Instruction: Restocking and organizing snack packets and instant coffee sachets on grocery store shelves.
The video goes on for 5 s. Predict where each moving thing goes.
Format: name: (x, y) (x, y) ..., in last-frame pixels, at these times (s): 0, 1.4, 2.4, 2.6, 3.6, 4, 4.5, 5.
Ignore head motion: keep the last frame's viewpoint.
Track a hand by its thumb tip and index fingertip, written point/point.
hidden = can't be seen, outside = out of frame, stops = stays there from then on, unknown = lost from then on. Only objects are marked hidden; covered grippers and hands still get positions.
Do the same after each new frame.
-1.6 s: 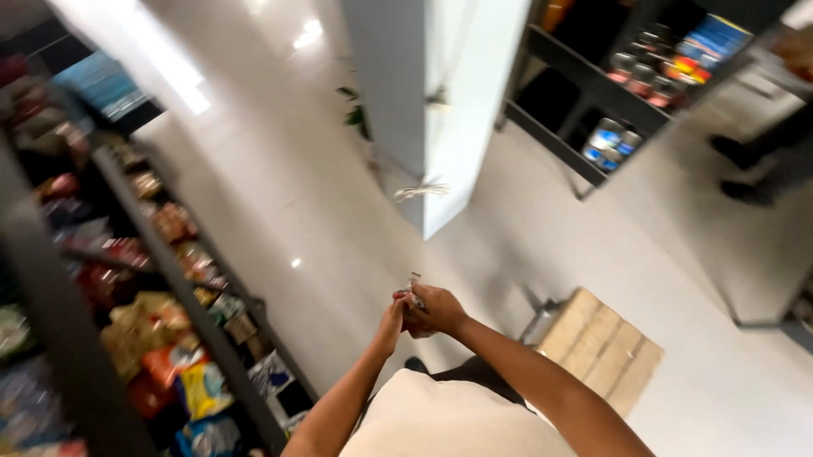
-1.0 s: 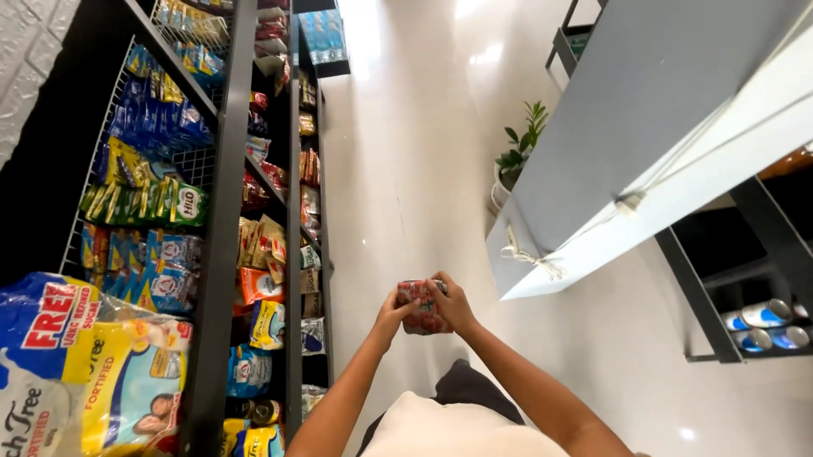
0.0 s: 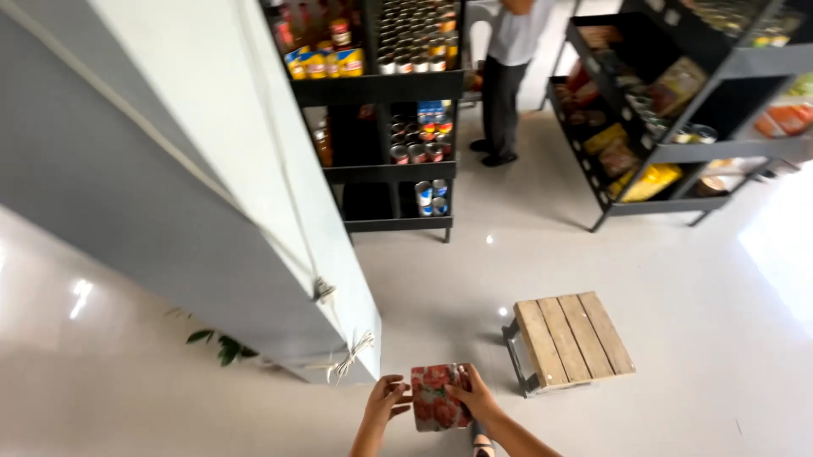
red floral cloth: (440, 397) outside outside (745, 446) (557, 266) (557, 224) (615, 267) (610, 264)
left hand: (401, 387)/(404, 381) outside outside (728, 433)/(729, 424) (563, 256)/(550, 252) (556, 217)/(541, 216) (625, 249)/(601, 255) (614, 265)/(595, 266)
right hand: (447, 387)/(452, 373) outside outside (787, 425)/(796, 439) (567, 261)/(570, 253) (640, 134)/(669, 93) (609, 252)/(609, 247) (602, 251)/(612, 241)

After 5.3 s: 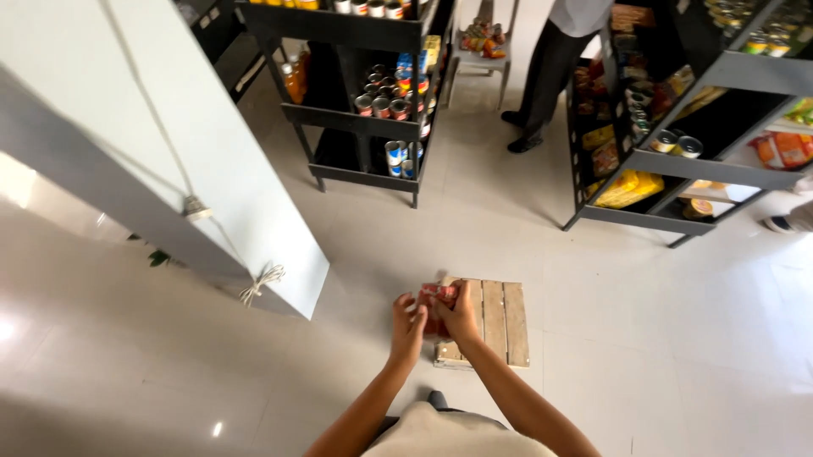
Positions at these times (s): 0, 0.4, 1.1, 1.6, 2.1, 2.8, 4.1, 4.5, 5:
red floral cloth: (437, 308) (342, 337) (170, 387) (15, 450) outside outside outside outside outside
left hand: (424, 305)/(412, 294) (342, 315)/(341, 332) (156, 394)/(168, 409) (25, 451)/outside outside outside outside outside outside
right hand: (428, 298)/(446, 287) (337, 312)/(335, 319) (179, 390)/(137, 368) (5, 451)/outside outside outside outside outside outside

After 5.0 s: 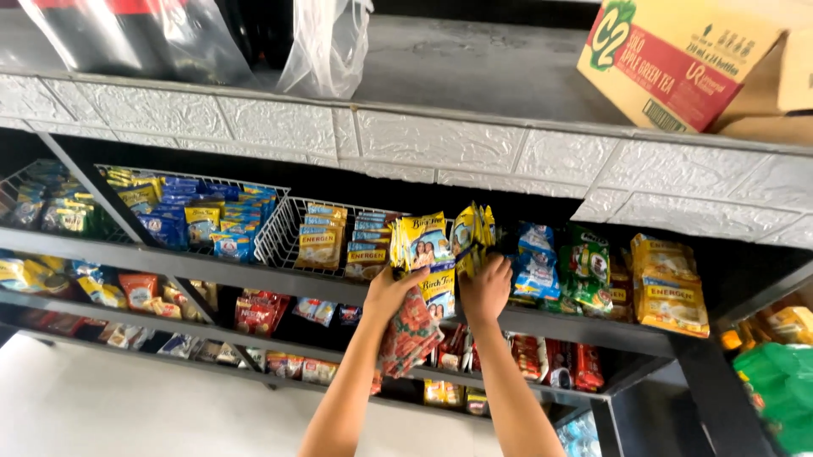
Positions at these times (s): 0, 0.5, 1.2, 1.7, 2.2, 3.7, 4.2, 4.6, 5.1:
red floral cloth: (408, 335) (331, 396) outside outside outside outside outside outside outside
stack of yellow Birch Tree sachets: (426, 263) (308, 320) outside outside outside outside outside outside outside
stack of yellow Birch Tree sachets: (474, 239) (354, 301) outside outside outside outside outside outside outside
left hand: (436, 273)/(407, 274) (321, 332)/(298, 333) outside outside outside outside outside outside outside
right hand: (463, 276)/(498, 259) (377, 343)/(397, 308) outside/(2, 415) outside outside outside outside outside outside

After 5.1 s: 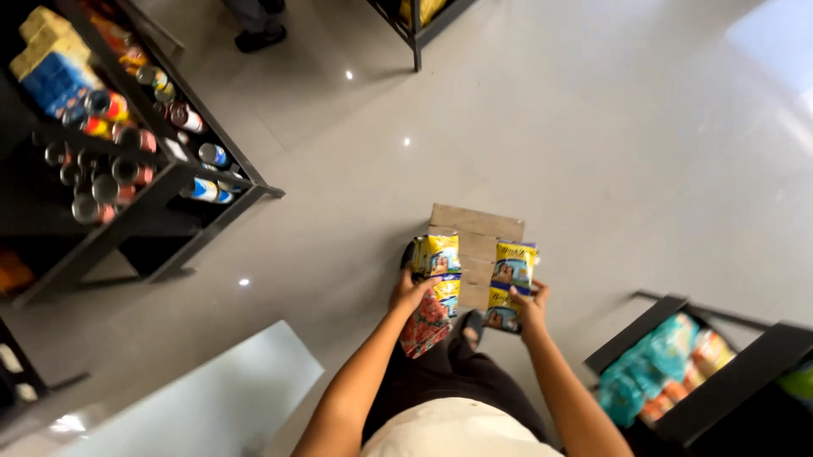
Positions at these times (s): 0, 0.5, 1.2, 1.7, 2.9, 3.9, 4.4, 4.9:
red floral cloth: (424, 326) (423, 289) (436, 299) (507, 280) (559, 279) (559, 227) (547, 260) (583, 241)
stack of yellow Birch Tree sachets: (437, 272) (439, 240) (444, 238) (469, 262) (491, 282) (491, 289) (487, 259) (494, 275)
stack of yellow Birch Tree sachets: (511, 286) (499, 249) (444, 235) stops
left hand: (440, 277)/(414, 266) (439, 252)/(417, 242) (450, 244)/(423, 240) (474, 283)/(445, 245) (507, 289)/(456, 226) (499, 299)/(465, 241) (505, 265)/(441, 200) (496, 274)/(461, 203)
right hand: (511, 286)/(532, 281) (500, 256)/(519, 243) (438, 299)/(438, 274) (521, 273)/(532, 260) (518, 306)/(561, 251) (558, 263)/(569, 204) (507, 278)/(563, 220) (543, 255)/(606, 231)

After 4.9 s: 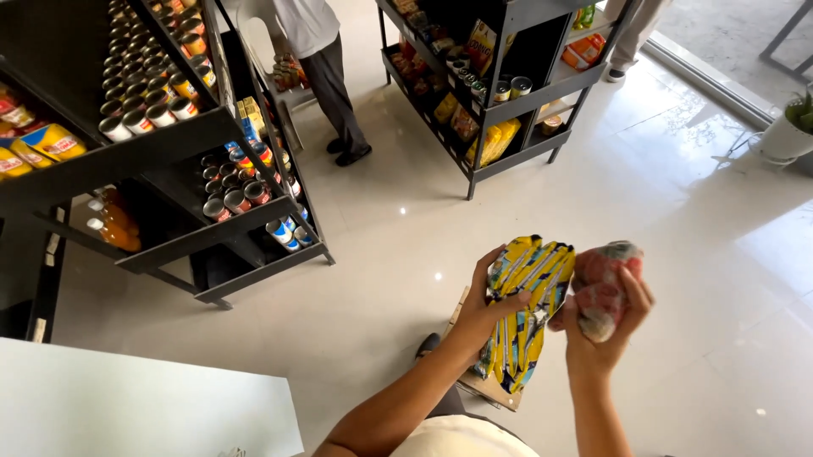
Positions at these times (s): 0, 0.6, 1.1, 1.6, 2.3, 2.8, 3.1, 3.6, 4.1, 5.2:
red floral cloth: (602, 288) (527, 289) (597, 295) (657, 373) (644, 318) (565, 369) (458, 389) (428, 325) (447, 384) (454, 380)
stack of yellow Birch Tree sachets: (523, 308) (504, 330) (541, 355) (542, 290) (537, 360) (496, 390) (446, 381) (394, 355) (397, 341) (410, 322)
left hand: (526, 302)/(506, 248) (499, 281)/(504, 257) (566, 306)/(560, 281) (545, 246)/(547, 237) (550, 318)/(542, 307) (502, 346)/(498, 337) (452, 347)/(444, 332) (381, 314)/(392, 313) (399, 313)/(399, 308) (412, 321)/(396, 304)
right hand: (567, 303)/(620, 275) (517, 320)/(513, 273) (574, 308)/(596, 274) (649, 385)/(633, 353) (606, 324)/(649, 302) (545, 375)/(570, 355) (436, 411)/(451, 378) (413, 337)/(432, 323) (456, 386)/(466, 383) (454, 380)/(471, 377)

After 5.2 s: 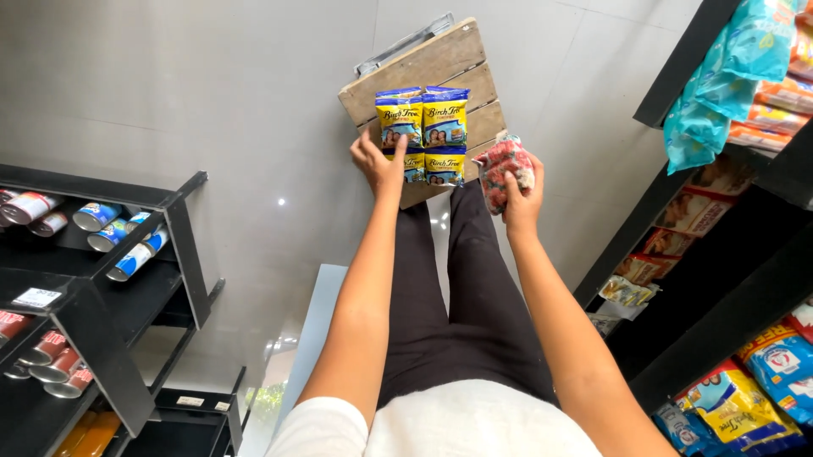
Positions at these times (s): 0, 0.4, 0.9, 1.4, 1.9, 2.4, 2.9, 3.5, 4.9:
red floral cloth: (506, 171) (500, 167) (515, 168) (527, 165) (573, 138) (738, 8) outside outside hidden
stack of yellow Birch Tree sachets: (400, 135) (426, 82) stops
stack of yellow Birch Tree sachets: (445, 136) (441, 113) (449, 113) (466, 162) (517, 111) outside outside hidden hidden
left hand: (405, 135)/(369, 129) (464, 144)/(434, 114) (453, 128)/(434, 109) (462, 173)/(452, 149) (500, 75)/(481, 78) outside outside outside outside
right hand: (507, 171)/(525, 152) (501, 165)/(521, 146) (519, 167)/(537, 147) (519, 180)/(547, 147) (535, 164)/(568, 105) (680, 62)/outside outside outside unknown

